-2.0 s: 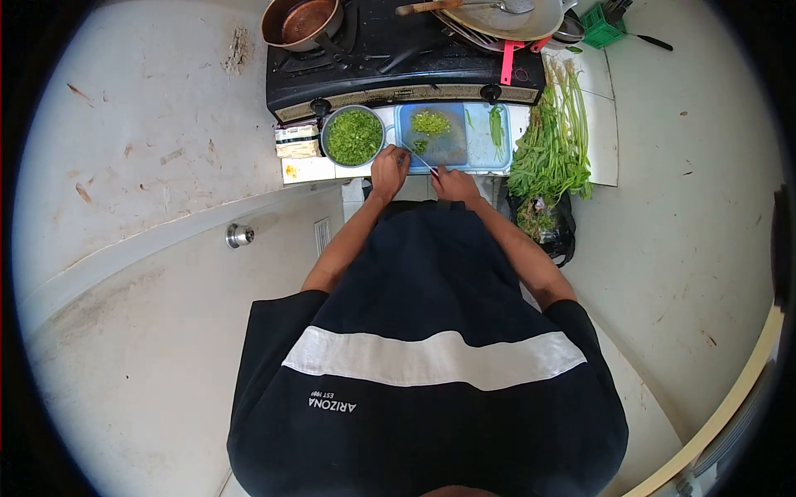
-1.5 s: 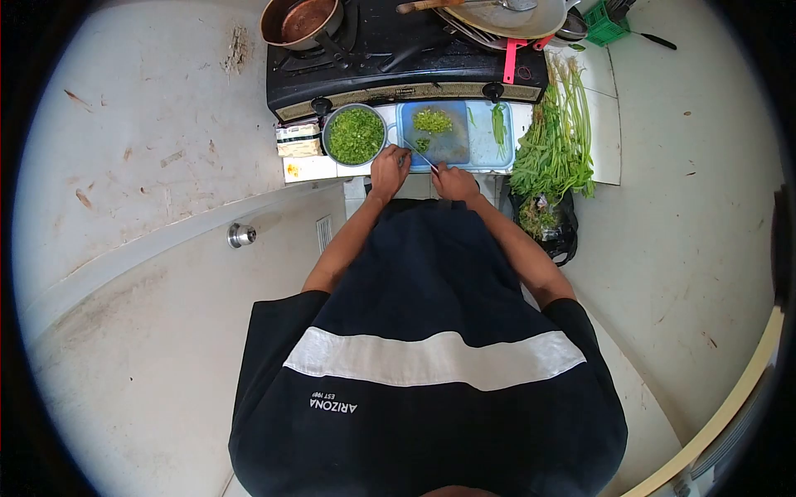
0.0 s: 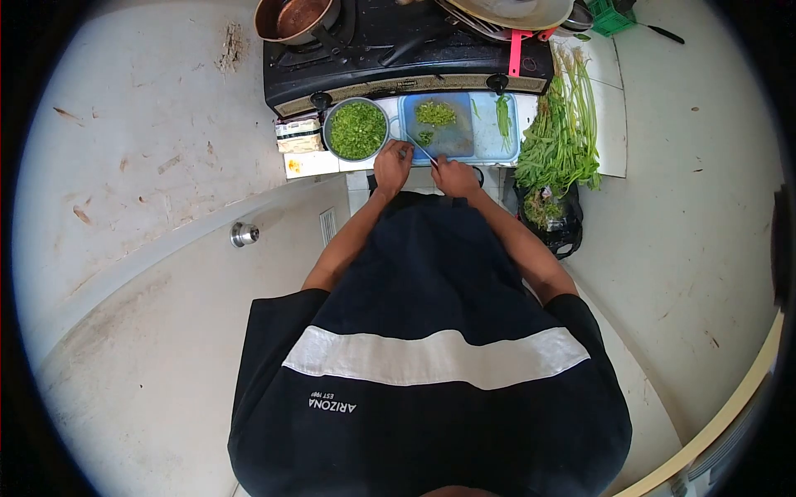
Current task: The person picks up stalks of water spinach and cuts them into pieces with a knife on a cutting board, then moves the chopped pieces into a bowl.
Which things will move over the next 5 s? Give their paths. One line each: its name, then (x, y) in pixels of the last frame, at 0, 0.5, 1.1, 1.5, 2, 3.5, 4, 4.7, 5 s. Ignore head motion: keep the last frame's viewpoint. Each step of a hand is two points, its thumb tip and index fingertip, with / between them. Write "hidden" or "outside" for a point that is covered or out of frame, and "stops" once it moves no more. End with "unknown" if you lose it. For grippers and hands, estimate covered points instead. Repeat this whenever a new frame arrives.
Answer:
kitchen knife with red handle: (427, 154) (425, 157) (427, 154) (435, 139) (439, 136) (452, 124) (454, 129) (449, 128) (463, 134)
left hand: (411, 147)/(410, 145) (410, 146)/(408, 146) (410, 149)/(410, 147) (417, 144)/(415, 127) (426, 138)/(428, 120) (414, 160)/(399, 140) (426, 150)/(419, 124) (422, 132)/(427, 105) (427, 129)/(429, 95)
right hand: (433, 165)/(444, 162) (431, 167)/(441, 162) (435, 165)/(446, 161) (441, 149)/(453, 148) (450, 149)/(459, 143) (459, 127)/(466, 118) (468, 136)/(472, 125) (461, 137)/(467, 128) (472, 146)/(482, 142)

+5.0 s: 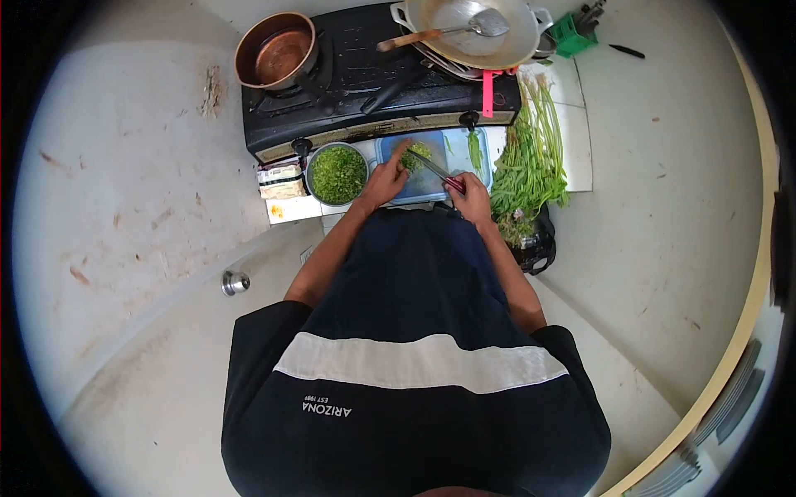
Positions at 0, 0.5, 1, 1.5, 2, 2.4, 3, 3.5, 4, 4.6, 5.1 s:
kitchen knife with red handle: (440, 173) (491, 201) (505, 221) (507, 222) (511, 216) (512, 212) (517, 213) (517, 214) (516, 214) (517, 207) (511, 192)
leafy water spinach sprigs: (474, 150) (474, 150) (474, 150) (481, 151) (480, 152) (482, 153) (478, 155) (477, 156) (476, 162) (486, 162) (484, 152)
left hand: (407, 170)/(406, 137) (441, 160)/(451, 145) (478, 170)/(490, 169) (482, 163)/(488, 164) (482, 161)/(485, 158) (480, 166)/(484, 167) (481, 168)/(488, 168) (482, 168)/(485, 166) (494, 157)/(495, 154) (499, 148)/(502, 148) (490, 140)/(492, 138)
right hand: (449, 184)/(458, 178) (490, 210)/(494, 212) (502, 231)/(504, 234) (504, 231)/(505, 234) (508, 226)/(509, 229) (511, 222)/(512, 225) (514, 226)/(515, 229) (514, 228)/(514, 231) (513, 228)/(514, 231) (515, 220)/(516, 222) (512, 206)/(515, 207)

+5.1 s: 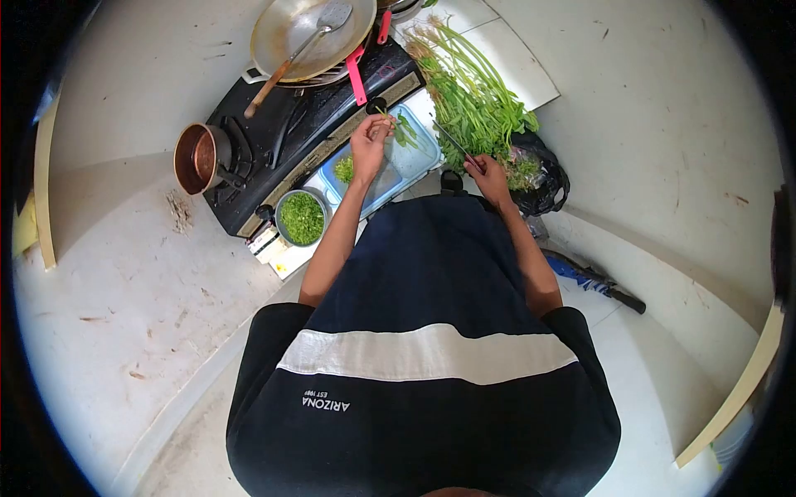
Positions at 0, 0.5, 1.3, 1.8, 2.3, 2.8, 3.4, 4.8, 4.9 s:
kitchen knife with red handle: (459, 148) (461, 148) (480, 150) (473, 144) (432, 137) (399, 172) (388, 186) (374, 196) (370, 196)
thin water spinach stem: hidden hidden (420, 131) (400, 125) (367, 163) (348, 203) (349, 196) stops
left hand: (388, 118)/(392, 114) (398, 145)/(404, 138) (415, 142)/(421, 134) (396, 118)/(395, 113) (364, 159)/(362, 156) (348, 200)/(348, 198) stops
right hand: (466, 161)/(473, 159) (468, 158)/(475, 159) (487, 160)/(492, 160) (479, 154)/(483, 154) (444, 149)/(449, 146) (413, 177)/(419, 170) (405, 192)/(413, 185) (388, 202)/(396, 191) (382, 202)/(389, 190)

